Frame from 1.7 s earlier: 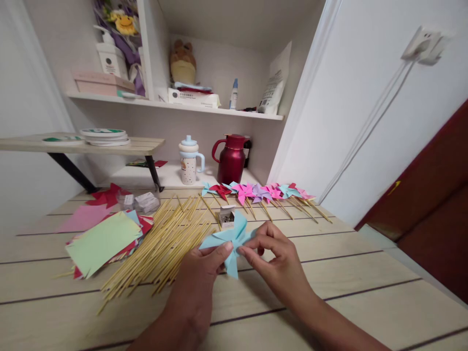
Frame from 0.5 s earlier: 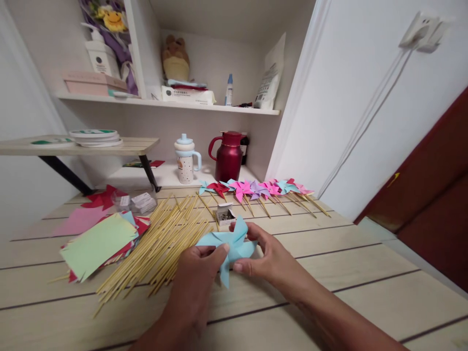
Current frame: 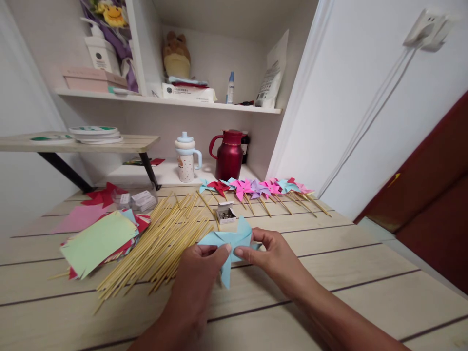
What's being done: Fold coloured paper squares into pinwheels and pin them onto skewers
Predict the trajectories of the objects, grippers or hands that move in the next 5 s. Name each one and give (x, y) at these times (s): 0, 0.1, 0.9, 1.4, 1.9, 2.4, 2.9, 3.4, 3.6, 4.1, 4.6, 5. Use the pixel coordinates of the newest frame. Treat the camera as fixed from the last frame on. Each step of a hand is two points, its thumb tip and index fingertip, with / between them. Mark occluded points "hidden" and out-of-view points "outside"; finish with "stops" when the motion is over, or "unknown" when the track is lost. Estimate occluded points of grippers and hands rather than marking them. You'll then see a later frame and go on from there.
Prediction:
light blue paper pinwheel: (230, 246) (230, 246) (237, 233) (234, 236) (234, 235) (234, 234) (226, 236) (194, 206) (170, 207) (185, 208) (180, 210) (181, 212)
left hand: (234, 243)/(233, 247) (235, 244)/(233, 248) (233, 233)/(233, 230) (237, 239)/(237, 248) (236, 242)/(236, 251) (238, 242)/(236, 249) (232, 239)/(230, 243) (193, 215)/(191, 215) (173, 210)/(170, 210) (185, 212)/(184, 211) (180, 215)/(178, 216) (181, 215)/(177, 217)
right hand: (235, 250)/(237, 250) (235, 249)/(237, 250) (243, 236)/(240, 237) (239, 242)/(237, 241) (239, 242)/(236, 242) (238, 242)/(237, 241) (246, 228)/(239, 232) (268, 210)/(255, 214) (264, 212)/(256, 214) (244, 228)/(241, 226) (229, 211)/(225, 212) (233, 213)/(229, 216)

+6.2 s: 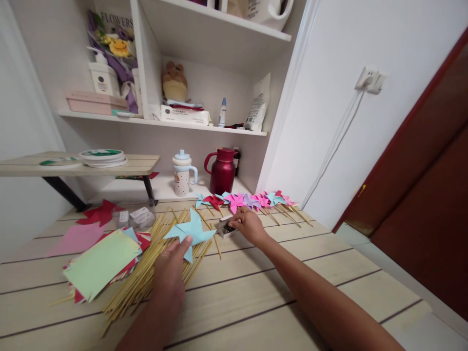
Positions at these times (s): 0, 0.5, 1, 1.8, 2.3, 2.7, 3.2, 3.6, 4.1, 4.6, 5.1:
light blue paper pinwheel: (191, 233) (193, 232) (196, 233) (195, 232) (194, 232) (199, 234) (202, 235) (203, 238) stops
left hand: (190, 238)/(187, 236) (191, 239)/(190, 236) (195, 238)/(196, 235) (193, 239)/(194, 234) (195, 239)/(194, 235) (199, 241)/(199, 238) (204, 241)/(203, 239) (205, 242)/(203, 240) (207, 242)/(203, 240) stops

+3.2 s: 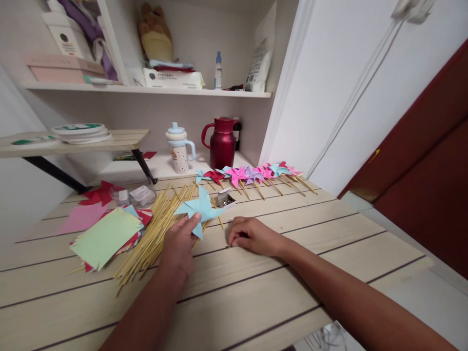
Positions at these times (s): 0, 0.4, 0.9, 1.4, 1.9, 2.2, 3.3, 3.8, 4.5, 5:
light blue paper pinwheel: (200, 209) (201, 211) (201, 211) (202, 211) (202, 212) (201, 212) (213, 211) (209, 210) (215, 212) (216, 212)
small metal thumbtack: (230, 245) (225, 242) hidden hidden hidden hidden (216, 222) (225, 214) (225, 219) (223, 222)
left hand: (203, 214)/(201, 212) (203, 215)/(202, 213) (205, 215)/(202, 213) (206, 216)/(202, 215) (206, 216)/(202, 215) (206, 216)/(204, 216) (211, 218)/(212, 221) (206, 217)/(204, 221) (214, 220)/(213, 224) (217, 223)/(216, 223)
right hand: (234, 243)/(229, 248) (231, 240)/(226, 242) (232, 241)/(225, 246) (233, 244)/(228, 247) (234, 243)/(229, 248) (231, 243)/(229, 248) (220, 219)/(220, 225) (226, 215)/(227, 217) (225, 217)/(228, 223) (224, 220)/(226, 224)

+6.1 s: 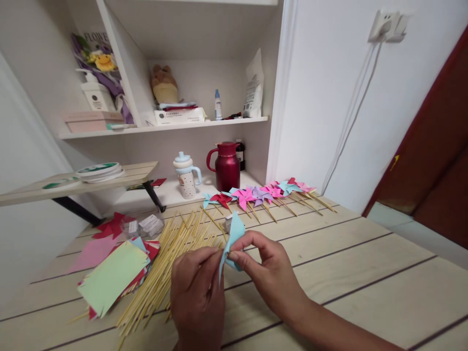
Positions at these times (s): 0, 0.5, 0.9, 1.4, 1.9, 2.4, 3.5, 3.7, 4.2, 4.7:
light blue paper pinwheel: (230, 248) (230, 250) (235, 261) (236, 269) (240, 275) (241, 272) (243, 271) (243, 273) (238, 260) (241, 257)
left hand: (218, 261)/(224, 255) (218, 260)/(226, 255) (217, 274)/(227, 261) (221, 279)/(231, 267) (221, 277)/(236, 274) (219, 279)/(232, 270) (221, 274)/(235, 266) (219, 275)/(234, 266) (228, 255)/(231, 255) (227, 256)/(233, 256)
right hand: (231, 252)/(234, 255) (233, 254)/(247, 217) (236, 257)/(237, 258) (242, 261)/(242, 255) (248, 267)/(237, 272) (246, 262)/(245, 261) (247, 260)/(243, 260) (245, 261)/(241, 267) (238, 255)/(240, 253) (240, 257)/(239, 249)

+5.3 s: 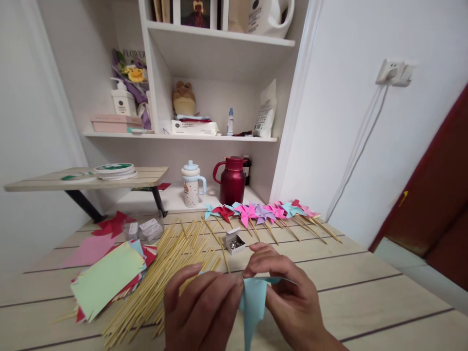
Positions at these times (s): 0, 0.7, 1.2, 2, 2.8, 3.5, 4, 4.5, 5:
light blue paper pinwheel: (251, 291) (257, 299) (248, 280) (245, 292) (248, 288) (240, 270) (236, 274) (250, 294) (255, 299)
left hand: (227, 298)/(242, 288) (230, 303)/(247, 294) (236, 275)/(240, 276) (226, 288)/(236, 280) (230, 286)/(239, 282) (234, 271)/(234, 276) (230, 277)/(230, 275) (220, 290)/(235, 282) (221, 299)/(242, 289)
right hand: (252, 278)/(252, 275) (255, 283)/(254, 294) (244, 277)/(248, 273) (253, 282)/(249, 286) (253, 278)/(250, 284) (245, 268)/(241, 270) (239, 277)/(243, 282) (257, 283)/(252, 285) (263, 290)/(254, 290)

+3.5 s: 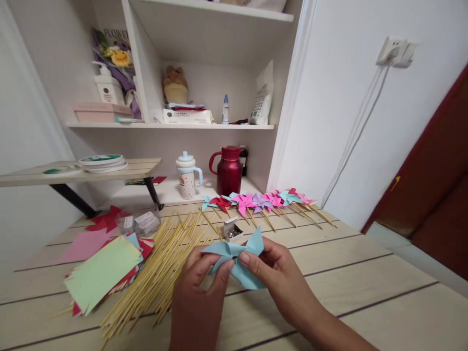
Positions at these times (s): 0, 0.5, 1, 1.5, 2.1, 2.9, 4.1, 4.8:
light blue paper pinwheel: (236, 257) (233, 262) (247, 280) (252, 285) (244, 261) (241, 258) (250, 250) (252, 250)
left hand: (231, 259)/(231, 263) (227, 265)/(227, 263) (216, 279)/(232, 269) (217, 287)/(239, 276) (131, 226)/(141, 220) (174, 250)/(178, 249) (185, 266)/(185, 264) (182, 270)/(181, 272)
right hand: (241, 255)/(238, 258) (236, 264)/(240, 269) (253, 270)/(248, 272) (260, 275)/(251, 276) (247, 258)/(249, 260) (239, 260)/(243, 264) (246, 253)/(253, 256) (248, 254)/(254, 256)

